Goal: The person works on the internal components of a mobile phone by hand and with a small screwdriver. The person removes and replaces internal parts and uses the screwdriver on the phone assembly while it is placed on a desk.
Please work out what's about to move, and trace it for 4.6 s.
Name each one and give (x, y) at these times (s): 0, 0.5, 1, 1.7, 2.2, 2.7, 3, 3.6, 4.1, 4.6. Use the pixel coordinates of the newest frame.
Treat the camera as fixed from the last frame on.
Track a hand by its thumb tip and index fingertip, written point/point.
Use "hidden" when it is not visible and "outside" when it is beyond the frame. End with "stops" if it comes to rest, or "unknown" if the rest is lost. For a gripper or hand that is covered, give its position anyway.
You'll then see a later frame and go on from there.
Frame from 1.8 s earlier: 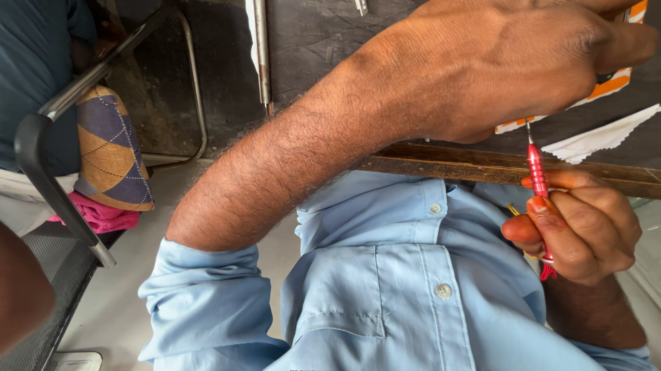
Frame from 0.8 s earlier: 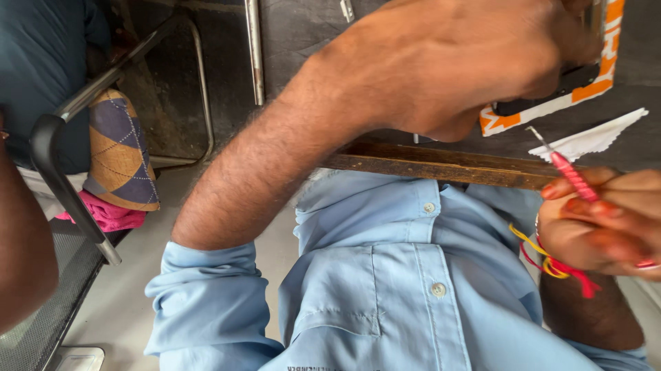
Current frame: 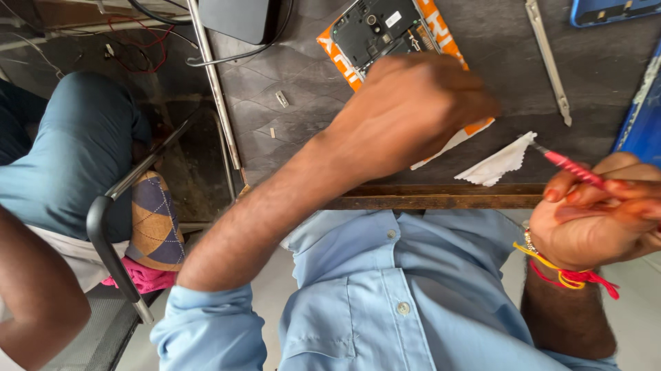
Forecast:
small red screwdriver: (587, 175) (612, 206) (478, 141) (484, 156) hidden hidden hidden hidden (467, 85) (542, 56)
left hand: (466, 119)/(481, 110) (451, 100)/(475, 68) (405, 145)/(419, 118) (424, 155)/(439, 129) (413, 190)/(432, 175) (395, 89)/(416, 68) (406, 100)/(441, 65) (409, 125)/(439, 95) (421, 141)/(435, 117) (404, 104)/(420, 77)
right hand: (651, 216)/(604, 192) outside/(626, 193) (413, 147)/(454, 94) (429, 164)/(477, 122) (452, 128)/(472, 92) (372, 14)/outside (354, 27)/outside (428, 51)/outside (434, 110)/(465, 70) (499, 72)/(504, 67)

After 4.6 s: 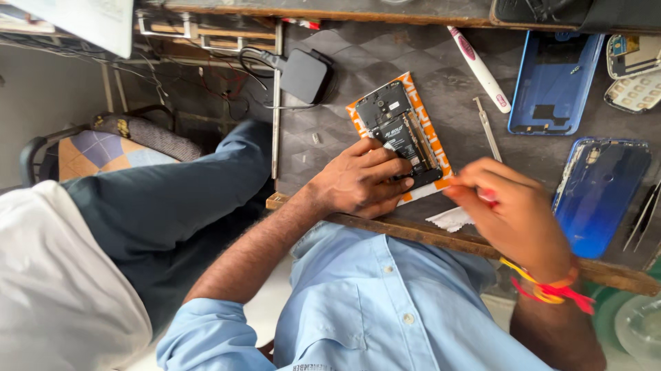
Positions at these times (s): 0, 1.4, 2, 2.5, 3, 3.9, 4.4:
small red screwdriver: (487, 194) (439, 196) (460, 212) (462, 211) (465, 219) (452, 253) (472, 230)
left hand: (397, 197)/(410, 183) (399, 181)/(399, 172) (396, 179)/(396, 168) (391, 180)/(396, 169) (389, 188)/(392, 180) (382, 218)/(392, 211) (388, 199)/(397, 191)
right hand: (458, 197)/(466, 192) (425, 202)/(422, 194) (457, 213)/(464, 196) (456, 212)/(463, 201) (455, 210)/(466, 207) (447, 241)/(454, 236) (468, 226)/(475, 217)

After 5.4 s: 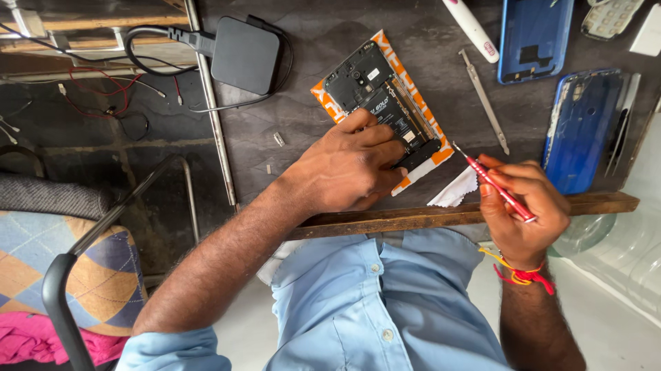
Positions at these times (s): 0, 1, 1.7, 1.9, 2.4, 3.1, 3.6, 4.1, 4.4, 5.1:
small red screwdriver: (496, 184) (480, 181) (483, 177) (485, 179) (487, 178) (478, 188) (477, 186) (478, 182) (475, 181) (455, 153)
left hand: (387, 186)/(398, 177) (402, 178)/(408, 170) (406, 177)/(403, 171) (399, 176)/(403, 171) (398, 177)/(407, 170) (391, 188)/(393, 173) (389, 187)/(393, 174) (391, 185)/(397, 171) (390, 184)/(392, 174) (392, 179)/(390, 167)
right hand: (485, 179)/(497, 176) (475, 181)/(481, 172) (481, 178)/(485, 170) (479, 178)/(485, 169) (479, 172)/(482, 169) (470, 184)/(483, 175) (469, 184)/(481, 175) (468, 174)/(481, 168) (462, 178)/(472, 172) (470, 162)/(464, 152)

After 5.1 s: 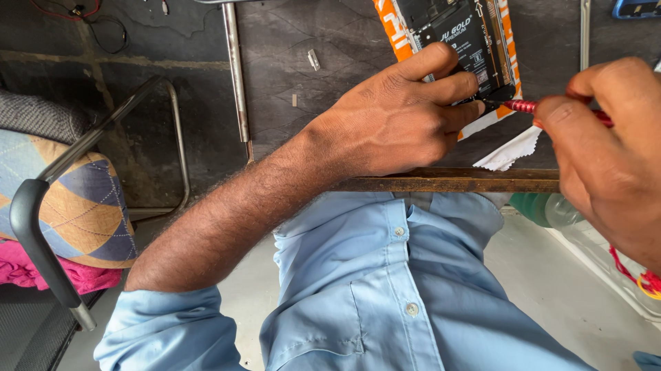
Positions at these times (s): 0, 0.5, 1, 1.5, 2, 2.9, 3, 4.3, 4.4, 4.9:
small red screwdriver: (533, 108) (520, 111) (522, 110) (519, 107) (522, 107) (523, 104) (588, 109) outside outside outside
left hand: (437, 137)/(435, 122) (435, 138)/(431, 123) (435, 138)/(429, 124) (433, 137)/(426, 124) (432, 136)/(429, 123) (432, 136)/(433, 121) (428, 137)/(437, 125) (419, 147)/(452, 134) stops
right hand: (550, 122)/(549, 108) (533, 132)/(545, 115) (530, 129)/(550, 117) (527, 127)/(534, 98) (526, 130)/(544, 110) (554, 133)/(551, 109) (591, 117)/(604, 102) outside outside outside

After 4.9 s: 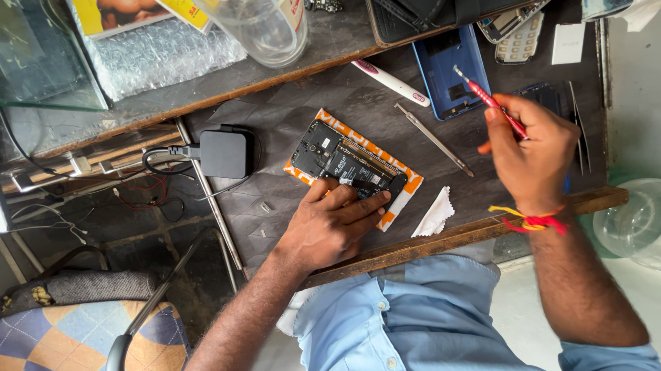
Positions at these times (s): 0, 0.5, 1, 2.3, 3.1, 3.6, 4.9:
small red screwdriver: (492, 103) (502, 116) (494, 141) (422, 222) (421, 218) (416, 221) (393, 213)
left hand: (362, 228)/(379, 214) (362, 227)/(379, 214) (363, 229)/(378, 214) (366, 212)/(364, 215) (361, 210)/(361, 215) (361, 216)/(370, 211) (365, 219)/(357, 208)
right hand: (493, 107)/(496, 100) (503, 122)/(503, 114) (511, 151)/(496, 153) (430, 223)/(429, 213) (433, 222)/(429, 212) (431, 225)/(423, 220) (406, 223)/(403, 215)

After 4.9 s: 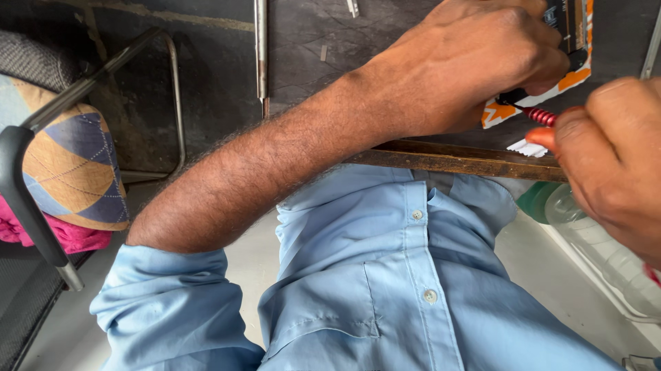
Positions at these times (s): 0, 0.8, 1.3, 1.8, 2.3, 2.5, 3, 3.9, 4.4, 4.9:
small red screwdriver: (545, 117) (568, 120) (560, 120) (553, 121) (596, 105) (613, 99) (600, 66) outside outside outside
left hand: (527, 107)/(533, 83) (530, 94)/(533, 81) (529, 99)/(526, 83) (535, 96)/(529, 84) (507, 82)/(549, 71) (508, 68)/(549, 40) (510, 80)/(554, 40) (517, 76)/(547, 35) (529, 53)/(555, 14) (553, 27)/outside
right hand: (554, 139)/(573, 124) (554, 136)/(588, 121) (552, 141)/(575, 117) (559, 138)/(575, 122) (587, 140)/(620, 128) (542, 119)/(593, 110) (504, 103)/(591, 84) outside outside outside

